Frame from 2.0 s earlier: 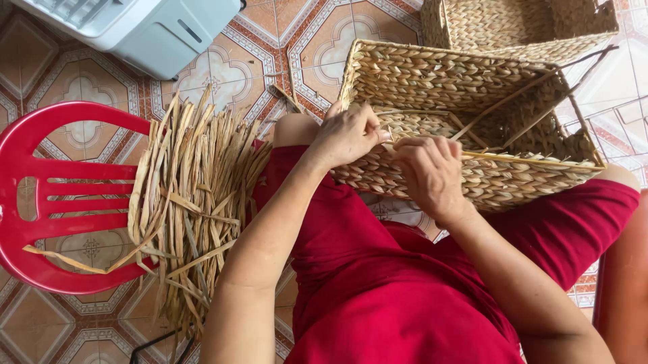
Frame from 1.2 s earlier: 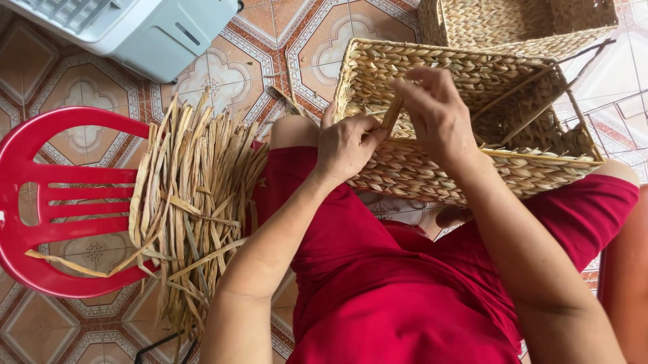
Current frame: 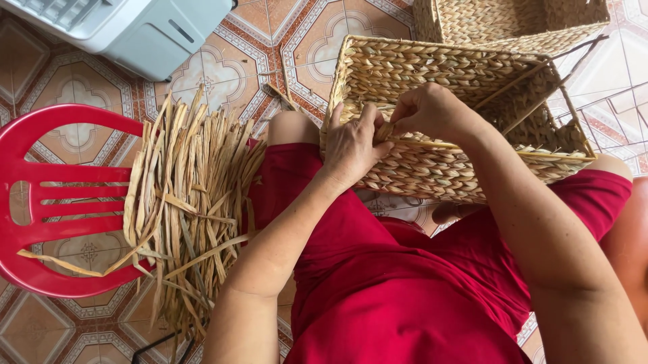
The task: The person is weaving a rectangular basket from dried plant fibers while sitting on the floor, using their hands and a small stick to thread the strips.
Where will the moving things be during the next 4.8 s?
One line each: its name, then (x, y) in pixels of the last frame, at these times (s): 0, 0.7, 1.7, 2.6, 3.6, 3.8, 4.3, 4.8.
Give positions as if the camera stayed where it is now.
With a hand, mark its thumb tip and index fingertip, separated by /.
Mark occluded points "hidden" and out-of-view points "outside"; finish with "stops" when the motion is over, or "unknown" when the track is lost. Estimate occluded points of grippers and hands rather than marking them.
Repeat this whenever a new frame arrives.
rectangular woven basket with unfinished rim: (456, 119) (456, 119) (454, 121) (456, 124) (457, 115) (452, 108) (459, 115) (468, 135)
long dried fiber strip: (545, 98) (545, 98) (545, 98) (545, 98) (545, 98) (553, 80) (581, 46) (514, 200)
left hand: (390, 143)/(376, 117) (385, 124)/(383, 126) (389, 123)/(381, 129) (387, 147)/(385, 135) (391, 132)/(377, 138) (390, 130)/(376, 136) (398, 138)/(383, 109) (471, 192)/(482, 177)
right hand: (397, 132)/(396, 121) (403, 136)/(405, 127) (396, 156)/(400, 141) (397, 116)/(403, 113) (522, 89)/(516, 89) (518, 116)/(515, 110) (617, 86)/(634, 83) (456, 232)/(451, 215)

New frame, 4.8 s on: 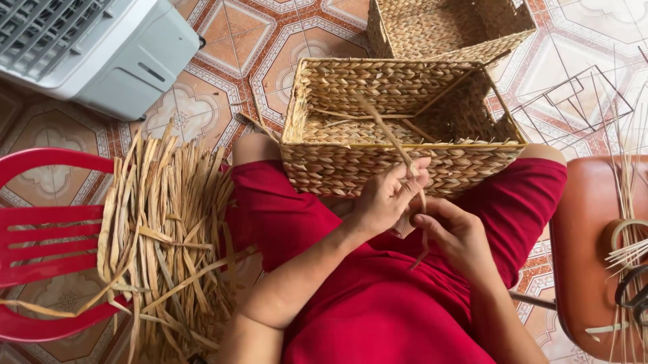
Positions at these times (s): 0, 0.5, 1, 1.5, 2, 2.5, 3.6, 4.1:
rectangular woven basket with unfinished rim: (400, 126) (400, 126) (400, 126) (400, 126) (400, 126) (390, 114) stops
short dried fiber strip: (344, 145) (344, 145) (344, 145) (344, 145) (344, 145) (344, 145) (347, 149) (348, 131)
long dried fiber strip: (410, 167) (452, 155) (477, 208) (473, 209) (453, 221) (402, 182) (384, 171) (383, 174)
left hand: (422, 179)/(432, 165) (403, 216)/(400, 215) (336, 202)/(335, 195) (366, 200)/(372, 198) (386, 192)/(392, 188) (333, 145)/(332, 140) (346, 138)/(343, 138) (345, 139)/(342, 135)
right hand: (419, 219)/(413, 204) (426, 182)/(421, 181) (540, 214)/(540, 210) (504, 224)/(506, 218) (414, 221)/(413, 203) (394, 147)/(395, 138) (374, 149)/(377, 137) (361, 142)/(364, 127)

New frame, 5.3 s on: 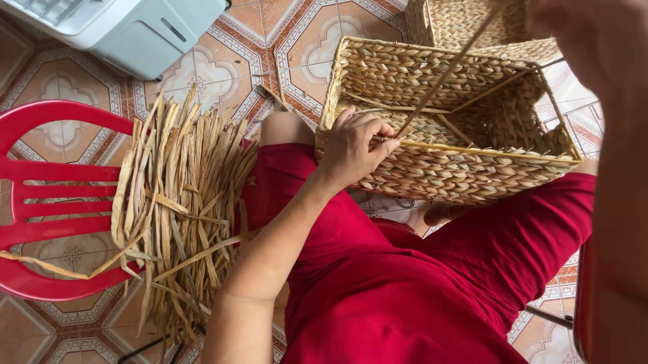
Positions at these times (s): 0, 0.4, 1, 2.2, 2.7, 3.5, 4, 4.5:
long dried fiber strip: hidden hidden hidden (424, 42) (437, 49) (421, 39) (398, 73) (392, 72)
left hand: (392, 139)/(386, 137) (390, 136)/(379, 141) (394, 132)/(383, 134) (386, 142)/(379, 132) (391, 142)/(379, 129) (390, 129)/(380, 126) (390, 128)/(381, 132) (385, 126)/(379, 132)

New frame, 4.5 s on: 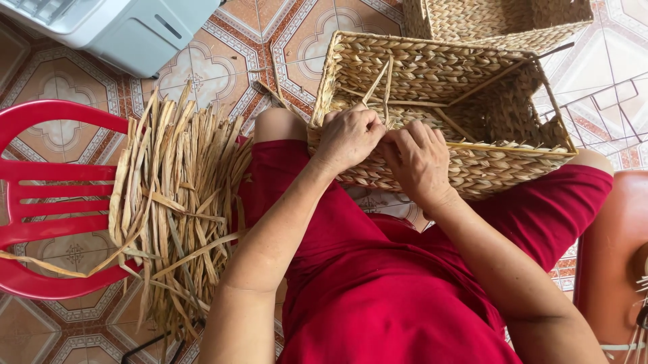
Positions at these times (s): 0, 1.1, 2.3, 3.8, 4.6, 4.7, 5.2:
long dried fiber strip: (389, 69) (410, 64) (431, 258) (436, 263) (434, 47) (429, 42) (450, 50)
left hand: (383, 123)/(377, 129) (384, 125)/(376, 126) (384, 127)/(375, 126) (405, 125)/(398, 127) (392, 129)/(385, 130) (393, 129)/(385, 133) (391, 133)/(393, 130)
right hand: (383, 144)/(389, 135) (387, 150)/(391, 146) (392, 188)/(387, 170) (496, 318)/(459, 289) (608, 89)/(556, 95) (638, 38)/(581, 53) (476, 15)/(463, 32)

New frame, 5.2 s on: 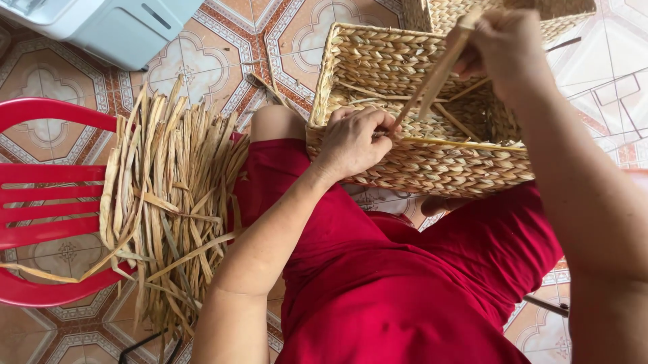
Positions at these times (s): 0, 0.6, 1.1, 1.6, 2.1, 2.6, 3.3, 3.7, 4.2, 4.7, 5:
long dried fiber strip: (451, 51) (435, 58) (407, 51) (397, 166) (397, 233) (425, 259) (441, 46) (462, 58) (457, 62) (449, 57) (448, 67)
left hand: (391, 136)/(393, 133) (394, 139)/(389, 123) (391, 129)/(385, 128) (392, 125)/(379, 127) (390, 121)/(379, 126) (386, 137)/(390, 136) (396, 138)/(387, 136) (396, 141)/(389, 133) (394, 141)/(388, 133) (391, 148)/(386, 133) (393, 141)/(387, 131)
right hand: (477, 15)/(463, 32) (436, 49)/(424, 64) (421, 97)/(418, 97) (410, 219)/(415, 217) (389, 178)/(384, 166) (457, 279)/(436, 264) outside (484, 12)/(470, 31) (457, 29)/(443, 51) (430, 62)/(425, 70) (420, 72)/(415, 82)

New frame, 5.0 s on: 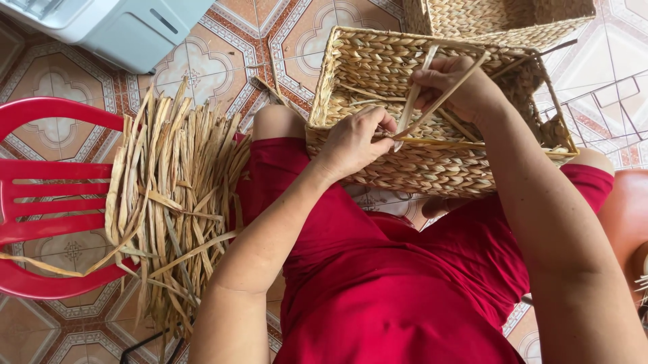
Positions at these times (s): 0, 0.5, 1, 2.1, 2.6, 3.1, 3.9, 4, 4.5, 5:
long dried fiber strip: (446, 66) (438, 66) (406, 89) (488, 163) (461, 46) (454, 59) (439, 61) (434, 64) (422, 103) (421, 240)
left hand: (391, 140)/(385, 129) (396, 137)/(388, 135) (390, 129)/(383, 131) (390, 134)/(395, 134) (400, 127)/(391, 132) (398, 134)/(391, 130) (401, 140)/(392, 129) (401, 133)/(392, 129) (397, 128)/(393, 132) (397, 124)/(387, 128)
right hand: (418, 71)/(413, 81) (436, 97)/(438, 96) (398, 173)/(400, 169) (560, 177)/(530, 174) outside (447, 40)/(437, 58) (426, 53)/(417, 70) (421, 60)/(411, 78) (400, 155)/(405, 140) (450, 204)/(445, 185)

